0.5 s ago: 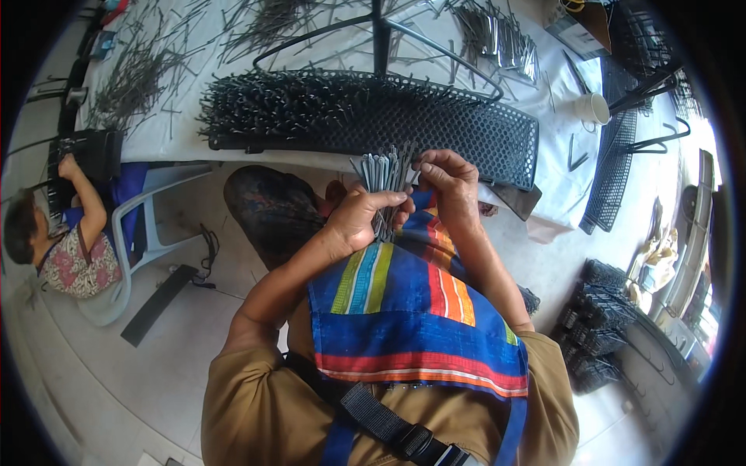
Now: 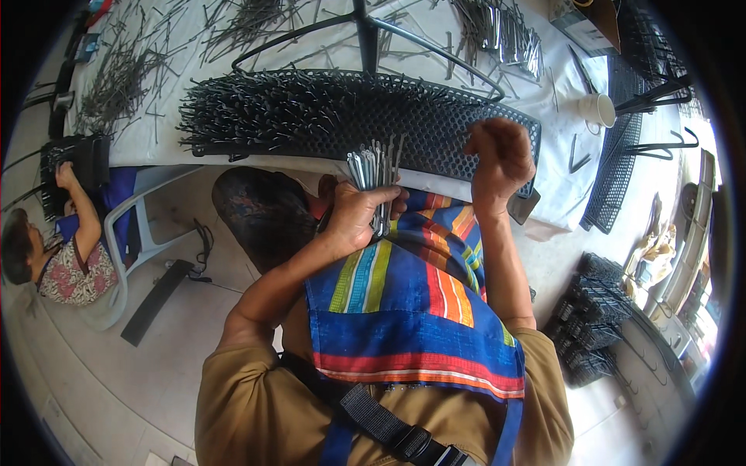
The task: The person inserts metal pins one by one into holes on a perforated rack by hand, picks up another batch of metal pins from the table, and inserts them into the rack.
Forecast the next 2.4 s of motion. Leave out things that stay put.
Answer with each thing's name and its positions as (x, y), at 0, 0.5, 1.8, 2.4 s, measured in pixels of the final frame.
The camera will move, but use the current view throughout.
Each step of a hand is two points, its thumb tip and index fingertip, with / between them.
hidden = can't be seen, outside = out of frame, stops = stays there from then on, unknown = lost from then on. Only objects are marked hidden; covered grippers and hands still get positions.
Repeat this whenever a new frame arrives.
bundle of metal pins: (377, 181) (386, 172) (399, 159) (406, 161)
left hand: (397, 191)/(399, 180) (407, 180)/(411, 179) (419, 169)/(423, 161) (428, 170)/(434, 160)
right hand: (471, 129)/(483, 124) (448, 101)/(448, 95) (461, 111)/(448, 95) (443, 142)/(448, 132)

